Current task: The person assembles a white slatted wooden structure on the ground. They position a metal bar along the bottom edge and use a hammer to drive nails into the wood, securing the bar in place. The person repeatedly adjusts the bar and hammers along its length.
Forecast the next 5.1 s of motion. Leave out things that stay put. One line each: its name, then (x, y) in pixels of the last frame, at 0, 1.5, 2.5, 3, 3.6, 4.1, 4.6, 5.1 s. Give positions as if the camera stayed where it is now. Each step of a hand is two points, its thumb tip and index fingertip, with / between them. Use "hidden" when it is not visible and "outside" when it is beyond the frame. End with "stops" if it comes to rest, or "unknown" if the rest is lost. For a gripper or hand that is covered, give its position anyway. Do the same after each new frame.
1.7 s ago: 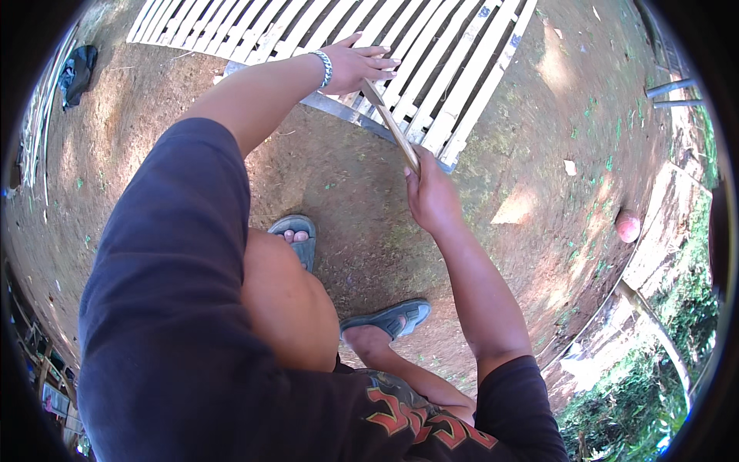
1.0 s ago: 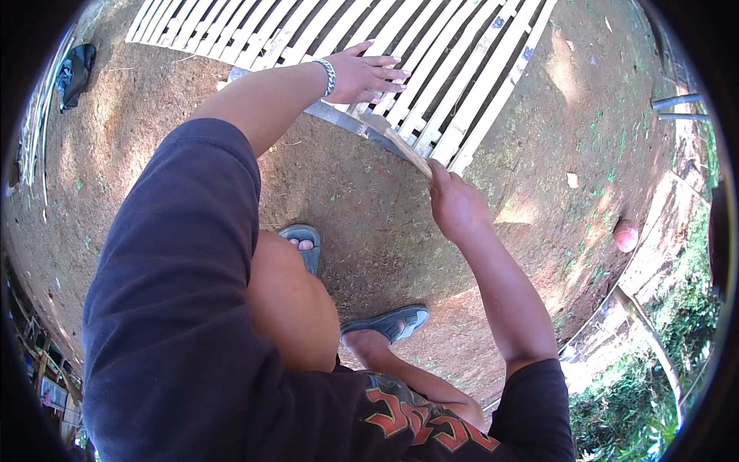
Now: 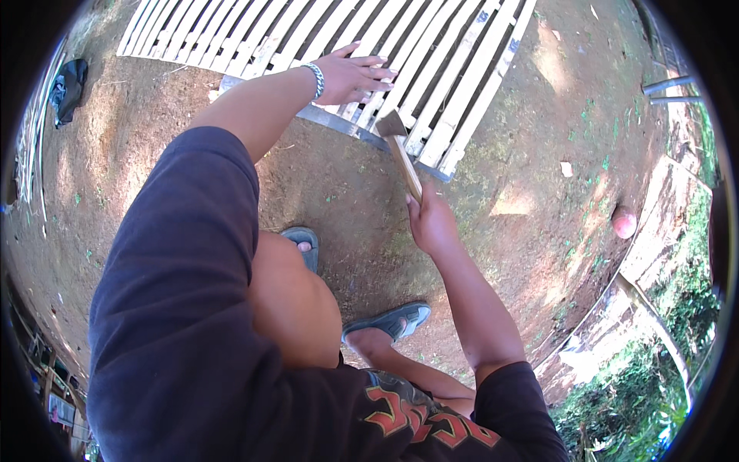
wooden-handled hatchet hammer: (400, 148) (405, 242) stops
flat gray metal bar: (337, 122) (335, 115) (343, 122) (340, 121) (335, 118) (329, 117) (313, 110) (286, 102)
white slatted wooden panel: (341, 35) (341, 35) (341, 35) (341, 35) (341, 35) (341, 35) (342, 57) (341, 54)
left hand: (363, 97)/(388, 84) (219, 56)/(216, 67) (213, 52)/(215, 59) (211, 56)/(209, 60) (206, 54)/(203, 59) (196, 60)/(198, 50) stops
right hand: (409, 201)/(420, 190) (410, 260)/(425, 241) (424, 180)/(437, 171) (426, 172)/(436, 166) (420, 168)/(432, 164) (421, 169)/(431, 166) (433, 168)/(441, 162) (450, 162)/(451, 153)

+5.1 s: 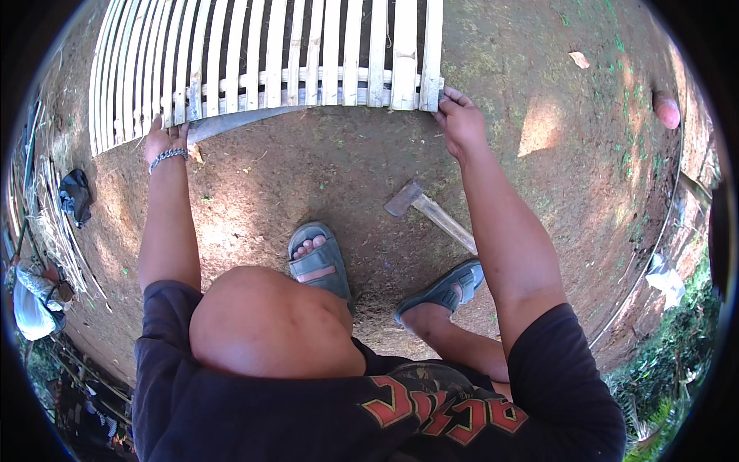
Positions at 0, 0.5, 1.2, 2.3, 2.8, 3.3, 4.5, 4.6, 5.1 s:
wooden-handled hatchet hammer: (427, 209) (427, 209) (429, 207) (458, 110) (469, 87) (456, 104) (504, 95) (499, 117) (459, 109)
left hand: (157, 121)/(161, 115) (205, 46)/(184, 48) (403, 70)/(425, 59) (403, 71)/(425, 62) (401, 70)/(425, 61) (401, 71)/(424, 62) (397, 70)/(424, 61) stops
right hand: (440, 99)/(440, 89) (444, 210)/(450, 183) (436, 248)/(445, 226) (452, 161)/(465, 141) (475, 144)/(485, 116) (478, 152)/(482, 126) (475, 145)/(485, 134) (471, 154)/(482, 142) (469, 158)/(479, 146)

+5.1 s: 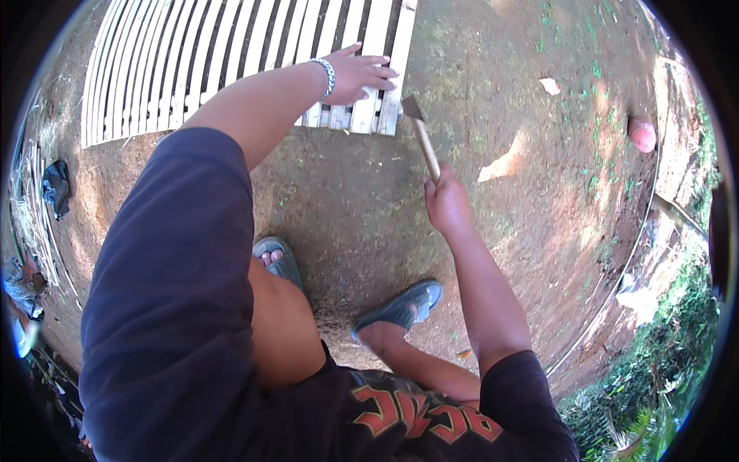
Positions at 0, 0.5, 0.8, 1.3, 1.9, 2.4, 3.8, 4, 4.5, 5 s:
wooden-handled hatchet hammer: (420, 133) (460, 177) (460, 177) (460, 177) (460, 177) (460, 177) (460, 177) (460, 177) (460, 177) (467, 192)
white slatted wooden panel: (245, 51) (245, 51) (245, 51) (234, 37) (206, 52) (216, 54) (227, 50) (229, 50) stops
left hand: (361, 93)/(390, 85) (293, 82)/(308, 58) (130, 188)/(119, 164) (166, 179)/(168, 172) (182, 151)/(183, 146) (181, 140)/(182, 132) (162, 122)/(171, 118) (161, 122)/(170, 118) (170, 117)/(161, 106) (254, 85)/(274, 56)
right hand: (427, 180)/(438, 169) (452, 200)/(478, 187) (431, 123)/(438, 123) (407, 105)/(416, 105) (394, 109)/(420, 122) (410, 110)/(414, 121) (391, 105)/(420, 120) (389, 109)/(420, 118) (413, 141)/(446, 133) (455, 220)/(480, 207)

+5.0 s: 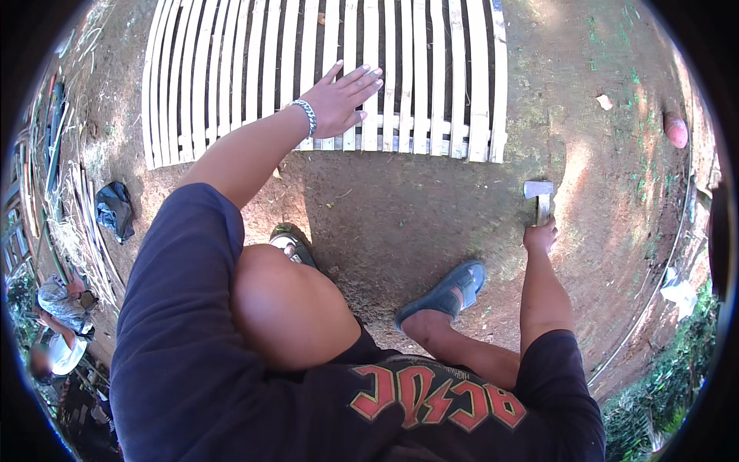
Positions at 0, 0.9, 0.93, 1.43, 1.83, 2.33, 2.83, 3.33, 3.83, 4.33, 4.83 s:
wooden-handled hatchet hammer: (542, 203) (421, 158) (421, 163) (408, 146) (410, 140) (406, 132) (413, 132) (427, 151) (429, 217) stops
right hand: (532, 229)/(551, 216) (432, 205)/(431, 172) (432, 203)/(431, 172) (432, 189)/(433, 164) (431, 182)/(435, 160) (446, 172)/(441, 148) (441, 164)/(442, 145) (447, 196)/(451, 177) (478, 186)/(501, 178) (494, 141)/(494, 144) (497, 140)/(499, 143)

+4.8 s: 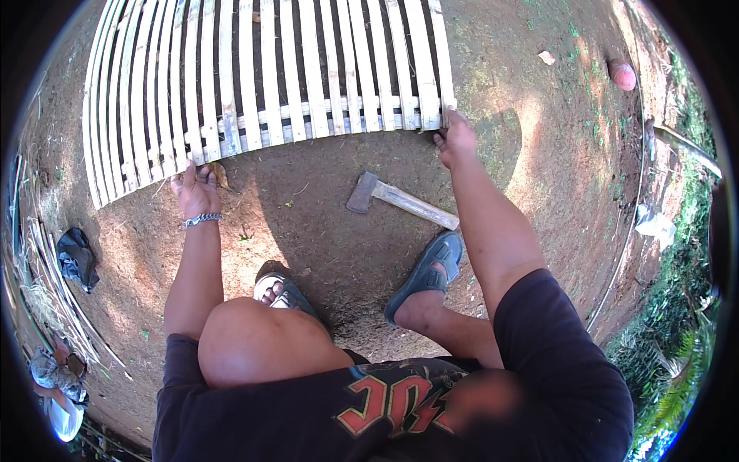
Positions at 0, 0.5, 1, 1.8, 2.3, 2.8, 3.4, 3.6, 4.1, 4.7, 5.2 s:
wooden-handled hatchet hammer: (395, 199) (395, 199) (395, 199) (395, 199) (395, 199) (395, 199) (395, 195) (399, 196) (334, 185) (218, 122) (201, 124)
white slatted wooden panel: (268, 72) (254, 82) (242, 90) (231, 93) (217, 97) (196, 103) (149, 113) stops
left hand: (191, 162)/(180, 164) (197, 157)/(181, 162) (192, 162)/(188, 168) (185, 162)/(183, 161) (180, 163)/(188, 156) (187, 165)/(188, 167) (224, 138)/(185, 108) (225, 138)/(187, 107) (226, 136)/(190, 106) (227, 133)/(193, 103) (227, 133)/(195, 103)
right hand: (448, 108)/(450, 112) (455, 108)/(449, 114) (445, 113)/(464, 120) (437, 113)/(463, 122) (438, 113)/(463, 122) (441, 115)/(468, 124) (432, 218)/(436, 193) (435, 220)/(441, 199) (390, 221)/(383, 201) (290, 140)/(290, 120) (286, 127)/(284, 105)

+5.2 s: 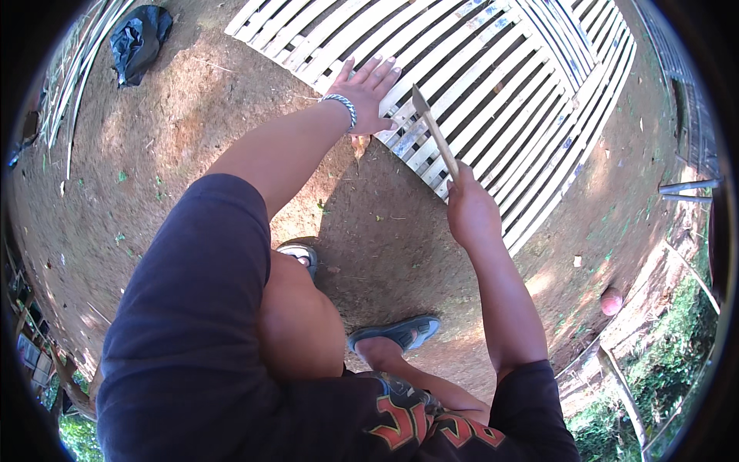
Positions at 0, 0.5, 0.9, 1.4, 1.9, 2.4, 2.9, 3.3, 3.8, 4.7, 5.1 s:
wooden-handled hatchet hammer: (433, 127) (450, 122) (445, 136) (434, 264) (416, 265) stops
white slatted wooden panel: (479, 83) (479, 83) (479, 83) (479, 83) (479, 83) (485, 57) (471, 106) (475, 140) (485, 154) (481, 161) (473, 152)
right hand: (448, 183)/(456, 165) (448, 181)/(459, 165) (441, 186)/(452, 172) (434, 291)/(450, 278) (447, 259)/(455, 250) (473, 243)/(476, 238) (493, 248)/(488, 247) (491, 254)/(487, 253) (501, 260)/(485, 256) (495, 260)/(473, 253) (492, 255)/(470, 252)

